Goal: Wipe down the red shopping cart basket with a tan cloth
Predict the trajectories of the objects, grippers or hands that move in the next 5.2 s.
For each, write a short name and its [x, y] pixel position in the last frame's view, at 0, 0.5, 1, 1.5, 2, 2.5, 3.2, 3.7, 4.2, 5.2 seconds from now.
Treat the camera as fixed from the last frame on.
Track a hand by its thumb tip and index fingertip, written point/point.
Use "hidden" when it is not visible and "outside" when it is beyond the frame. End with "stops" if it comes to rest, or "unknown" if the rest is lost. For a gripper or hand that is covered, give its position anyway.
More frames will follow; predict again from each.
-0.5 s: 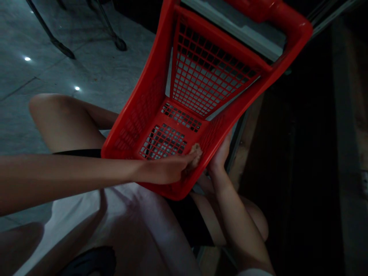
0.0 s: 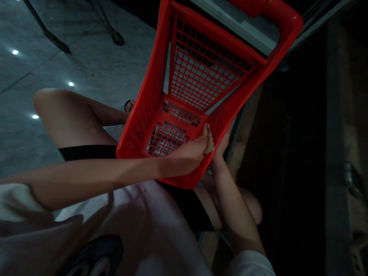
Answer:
red shopping cart: hidden [183, 96] [177, 93] [177, 59] [185, 27] [193, 29] [201, 33] [201, 51] [202, 55] hidden
tan cloth: [208, 140] [204, 170] [192, 171] [224, 86] [215, 72] [205, 58] [182, 92] [176, 107] [170, 123] [219, 89]
left hand: [200, 157]/[219, 141] [190, 174]/[207, 145] [180, 176]/[195, 150] [185, 157]/[191, 139] [190, 103]/[183, 99] [175, 101]/[166, 102] [199, 64]/[201, 75] [187, 82]/[191, 85] [200, 77]/[204, 91] unknown

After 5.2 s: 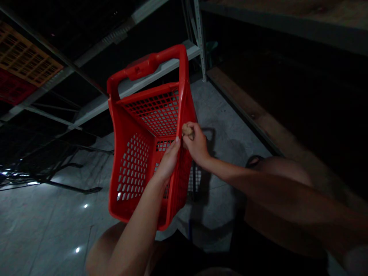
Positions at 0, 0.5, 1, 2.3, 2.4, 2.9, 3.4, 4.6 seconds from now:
red shopping cart: hidden hidden [153, 147] [152, 143] [153, 142] [153, 141] [154, 139] [154, 138]
tan cloth: [187, 132] [187, 145] [181, 184] [191, 127] [188, 136] [193, 134] [179, 191] [176, 182]
right hand: [184, 136]/[185, 127] [187, 142]/[189, 134] [180, 181]/[178, 171] [192, 123]/[194, 118] [187, 139]/[187, 133] [192, 131]/[194, 126] [173, 185]/[174, 182] [174, 183]/[175, 175]

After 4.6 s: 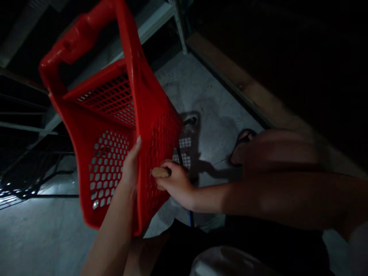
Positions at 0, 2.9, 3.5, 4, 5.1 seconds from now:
red shopping cart: [127, 130] hidden [62, 193] [60, 203] [89, 178]
tan cloth: [160, 176] [172, 163] [137, 238] [123, 223] [116, 185]
right hand: [159, 177]/[159, 168] [174, 198]/[164, 204] [125, 227]/[104, 233] [84, 219]/[109, 223] [109, 195]/[130, 197]

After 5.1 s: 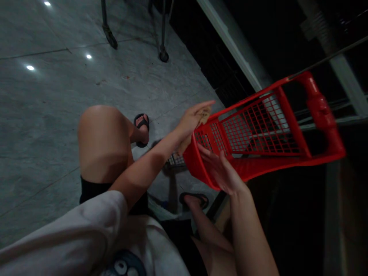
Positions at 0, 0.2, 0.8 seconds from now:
tan cloth: [195, 126] [190, 159] [242, 136]
left hand: [205, 113]/[215, 102] [209, 145]/[218, 135] [241, 120]/[255, 104]
right hand: [221, 149]/[195, 148] [236, 156]/[213, 152] [254, 164]/[234, 150]

